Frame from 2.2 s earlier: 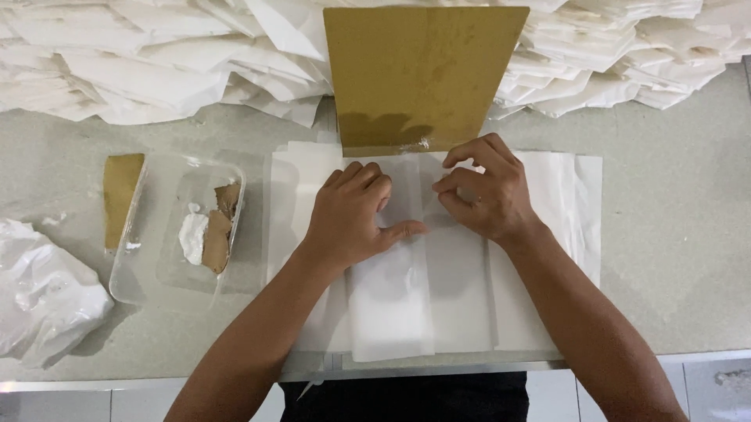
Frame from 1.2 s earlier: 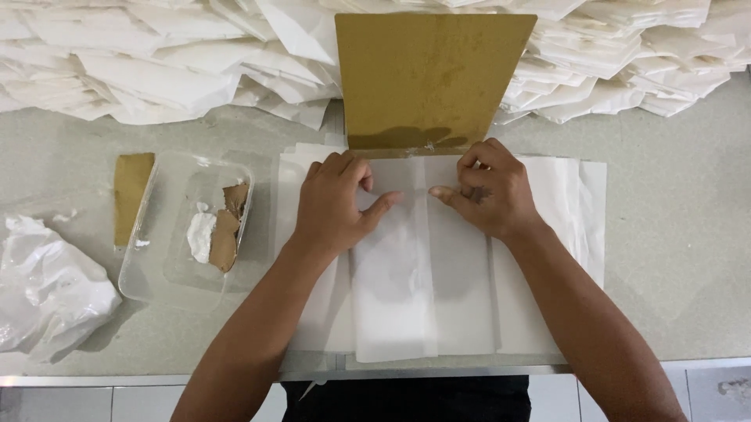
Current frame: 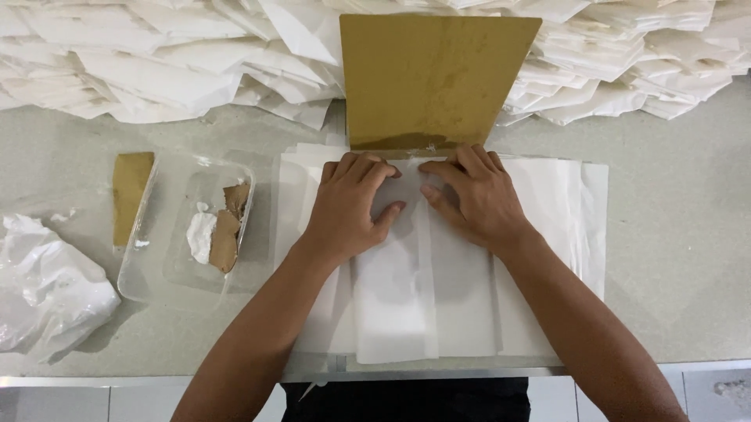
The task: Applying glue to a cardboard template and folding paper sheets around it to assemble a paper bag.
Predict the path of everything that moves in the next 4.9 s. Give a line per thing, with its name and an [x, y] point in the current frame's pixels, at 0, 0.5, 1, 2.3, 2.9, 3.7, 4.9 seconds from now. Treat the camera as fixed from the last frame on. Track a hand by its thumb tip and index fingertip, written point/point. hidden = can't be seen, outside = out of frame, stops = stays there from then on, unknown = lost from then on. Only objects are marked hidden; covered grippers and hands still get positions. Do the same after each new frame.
right hand: [426, 187]/[426, 172] [421, 218]/[430, 213] [429, 196]/[446, 199] [430, 188]/[431, 172] [426, 185]/[428, 179] [425, 172]/[435, 164] [421, 198]/[447, 204]

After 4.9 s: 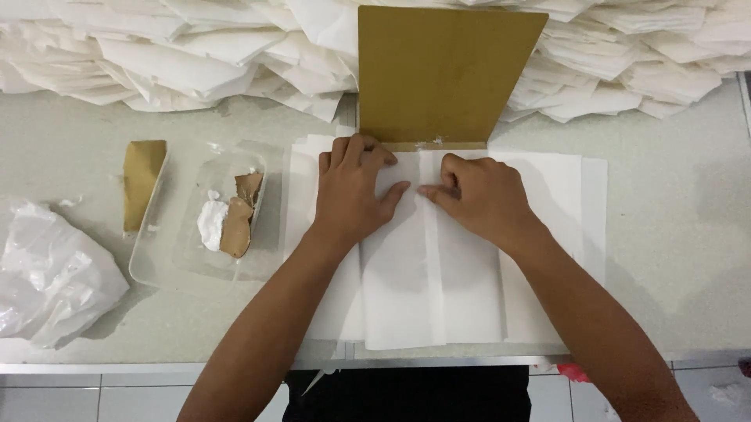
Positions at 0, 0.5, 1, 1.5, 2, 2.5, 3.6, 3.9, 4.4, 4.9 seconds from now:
left hand: [399, 184]/[391, 163] [398, 184]/[390, 164] [402, 182]/[390, 164] [402, 184]/[390, 164] [403, 186]/[389, 160] [404, 186]/[388, 161] [388, 201]/[400, 183] [398, 196]/[399, 178] stops
right hand: [429, 188]/[454, 194] [435, 150]/[457, 166] [429, 184]/[457, 183] [430, 165]/[457, 177] [433, 174]/[464, 177] [435, 211]/[465, 208] [433, 196]/[459, 196] [435, 189]/[458, 198] [444, 184]/[472, 199] [438, 176]/[456, 188]

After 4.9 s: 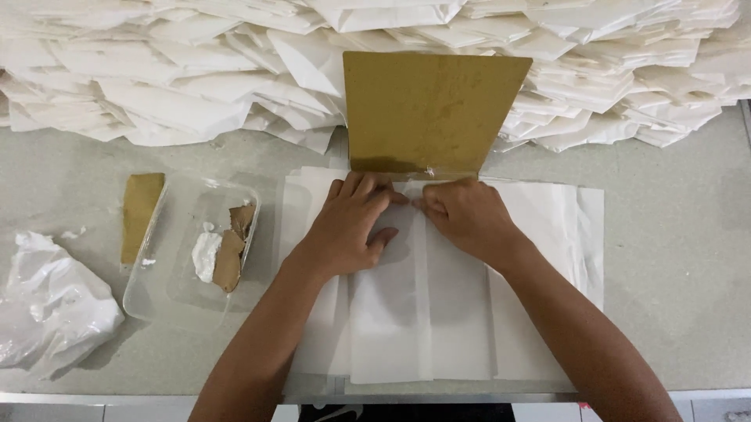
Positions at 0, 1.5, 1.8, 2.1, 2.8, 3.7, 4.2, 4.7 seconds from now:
right hand: [430, 206]/[448, 220] [423, 189]/[437, 206] [424, 212]/[444, 229] [426, 213]/[447, 231] [414, 230]/[421, 198] [392, 307]/[416, 252] [427, 282]/[423, 253] [437, 301]/[423, 284]

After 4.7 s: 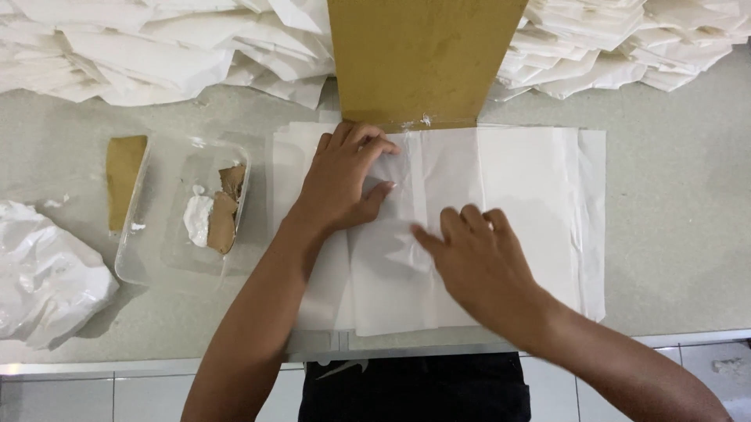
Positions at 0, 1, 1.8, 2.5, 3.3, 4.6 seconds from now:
brown hinged cardboard template: [420, 56] [420, 56] [420, 56] [425, 63] [415, 166] [397, 219]
folded white paper sheet: [415, 232] [415, 232] [415, 232] [415, 232] [415, 232] [539, 242]
left hand: [387, 187]/[392, 156] [390, 187]/[393, 156] [388, 188]/[394, 160] [343, 130]/[323, 93] [378, 151]/[365, 135] [318, 130]/[367, 145]
right hand: [440, 253]/[425, 239] [416, 283]/[428, 266] [421, 335]/[413, 260] [524, 100]/[515, 69] [475, 115]/[489, 108] [393, 116]/[391, 111]

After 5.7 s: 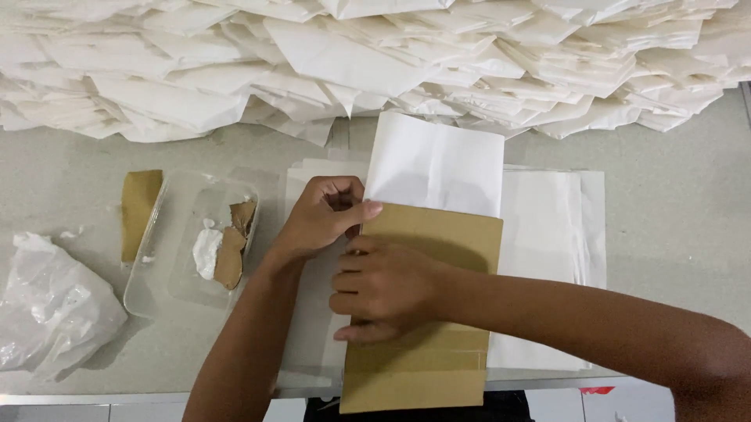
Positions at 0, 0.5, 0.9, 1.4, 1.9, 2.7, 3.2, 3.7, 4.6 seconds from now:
brown hinged cardboard template: [422, 305] [436, 322] [435, 333] [435, 317] [431, 311] stops
folded white paper sheet: [437, 168] [433, 184] [423, 196] [425, 185] stops
left hand: [383, 205]/[351, 217] [366, 177]/[365, 191] [348, 161]/[344, 151] [384, 193]/[373, 166] [418, 232]/[414, 196] [413, 235]/[425, 223] [415, 234]/[432, 214] stops
right hand: [331, 334]/[357, 306] [352, 348]/[372, 331] [357, 362]/[374, 344] [349, 340]/[360, 310] [465, 192]/[475, 195] [449, 229]/[455, 226] [475, 192]/[479, 195] [473, 192]/[479, 193] [506, 192]/[496, 210]

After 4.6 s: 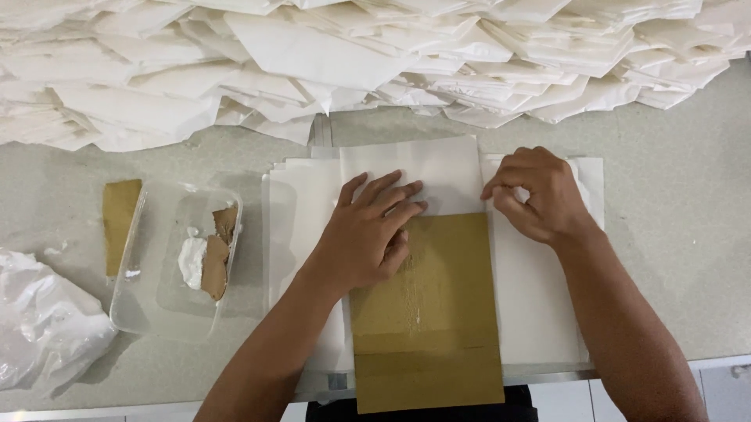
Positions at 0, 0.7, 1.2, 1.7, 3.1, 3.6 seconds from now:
folded white paper sheet: [417, 173] [417, 173] [406, 179] [404, 178] [398, 188] [390, 174]
left hand: [401, 237]/[422, 210] [398, 238]/[421, 210] [396, 250]/[421, 236] [418, 285]/[426, 264] [449, 304]/[414, 278] [442, 273]/[438, 236]
right hand: [498, 185]/[488, 203] [488, 159]/[476, 142] [397, 159]/[402, 141] [391, 149]/[411, 151] [424, 202]/[417, 180] [415, 185]/[425, 169]

